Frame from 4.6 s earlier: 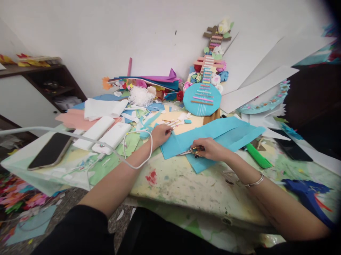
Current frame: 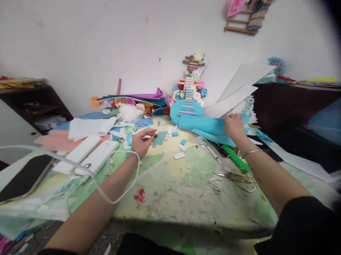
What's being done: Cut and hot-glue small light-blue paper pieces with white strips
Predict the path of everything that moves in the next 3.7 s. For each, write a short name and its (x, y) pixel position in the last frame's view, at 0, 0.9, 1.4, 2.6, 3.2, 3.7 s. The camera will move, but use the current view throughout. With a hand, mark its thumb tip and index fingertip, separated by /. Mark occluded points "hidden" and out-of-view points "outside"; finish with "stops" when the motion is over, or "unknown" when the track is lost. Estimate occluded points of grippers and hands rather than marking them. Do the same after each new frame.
large light-blue paper sheet: (212, 128) (218, 133) stops
small light-blue paper rectangle: (160, 138) (173, 164) (170, 162) (170, 160) (173, 161) (173, 161)
small white strip: (179, 155) (175, 162) (172, 166) (169, 174) stops
left hand: (157, 137)/(157, 132) (168, 153)/(170, 144) (167, 153)/(169, 150) (165, 152)/(168, 150) (165, 152)/(168, 150) (163, 148)/(165, 147)
right hand: (228, 122)/(225, 119) (184, 157)/(178, 151) (178, 166)/(173, 164) (175, 174)/(169, 176) stops

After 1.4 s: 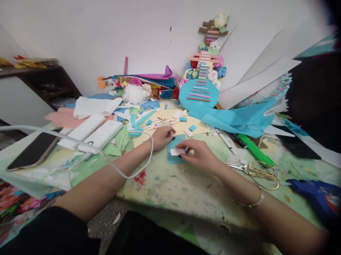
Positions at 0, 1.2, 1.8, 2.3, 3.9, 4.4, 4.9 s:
small white strip: (177, 152) (173, 160) (173, 160) (173, 161) (176, 160) (176, 159) (177, 158)
blue hot glue gun: (317, 197) (317, 197) (317, 197) (317, 197) (316, 193) (338, 196) hidden
left hand: (173, 138)/(175, 135) (170, 137)/(174, 134) (170, 136)/(174, 135) (169, 133)/(171, 131) (177, 159)/(182, 155) (176, 162)/(173, 159) (176, 159)/(175, 158)
right hand: (184, 152)/(178, 149) (180, 160)/(173, 161) (179, 161)/(174, 162) (179, 161)/(174, 163) (311, 203)/(335, 214) (328, 203)/outside unknown

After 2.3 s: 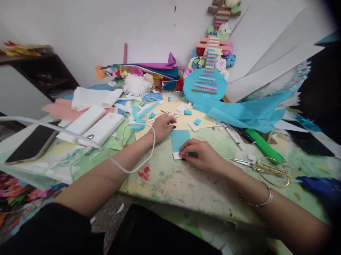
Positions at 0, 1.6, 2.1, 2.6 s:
blue hot glue gun: (322, 190) (330, 192) outside hidden
left hand: (173, 126)/(176, 124) (182, 154)/(187, 150) (181, 158)/(179, 154) (181, 155)/(180, 154)
right hand: (184, 156)/(179, 158) (325, 202)/outside outside unknown

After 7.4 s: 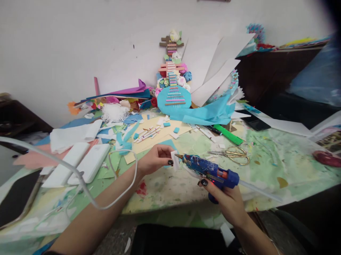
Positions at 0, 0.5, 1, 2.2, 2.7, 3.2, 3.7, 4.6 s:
left hand: (174, 163)/(176, 157) (173, 163)/(176, 157) (171, 157)/(173, 154) (171, 158)/(174, 155) (171, 164)/(175, 160) (172, 165)/(177, 159) (172, 165)/(176, 159) (170, 158)/(173, 154)
right hand: (201, 179)/(195, 169) (201, 183)/(194, 170) (201, 187)/(195, 174) (203, 182)/(199, 180) (203, 181)/(198, 175) stops

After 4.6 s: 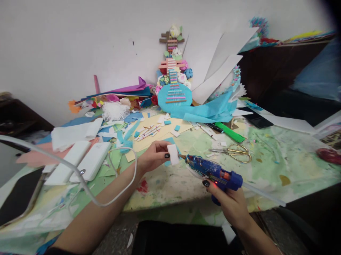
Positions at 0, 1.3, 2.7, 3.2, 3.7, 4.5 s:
blue hot glue gun: (216, 174) (214, 173) (256, 142) (272, 146) (277, 149) (277, 149)
left hand: (171, 156)/(174, 152) (173, 157)/(176, 153) (171, 155)/(175, 152) (174, 154)/(176, 151) (178, 158)/(177, 153) (173, 161)/(175, 159)
right hand: (204, 181)/(200, 171) (202, 181)/(198, 169) (248, 152)/(257, 145) (271, 152)/(277, 151) (229, 149)/(227, 146) (181, 155)/(177, 159)

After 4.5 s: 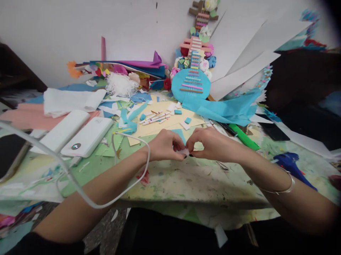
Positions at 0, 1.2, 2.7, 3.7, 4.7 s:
small white strip: (183, 152) (180, 150) (175, 155) stops
left hand: (184, 156)/(186, 154) (165, 123)/(169, 124) (175, 150)/(172, 145) stops
right hand: (194, 152)/(189, 155) (189, 153)/(185, 152) (183, 156)/(178, 157) stops

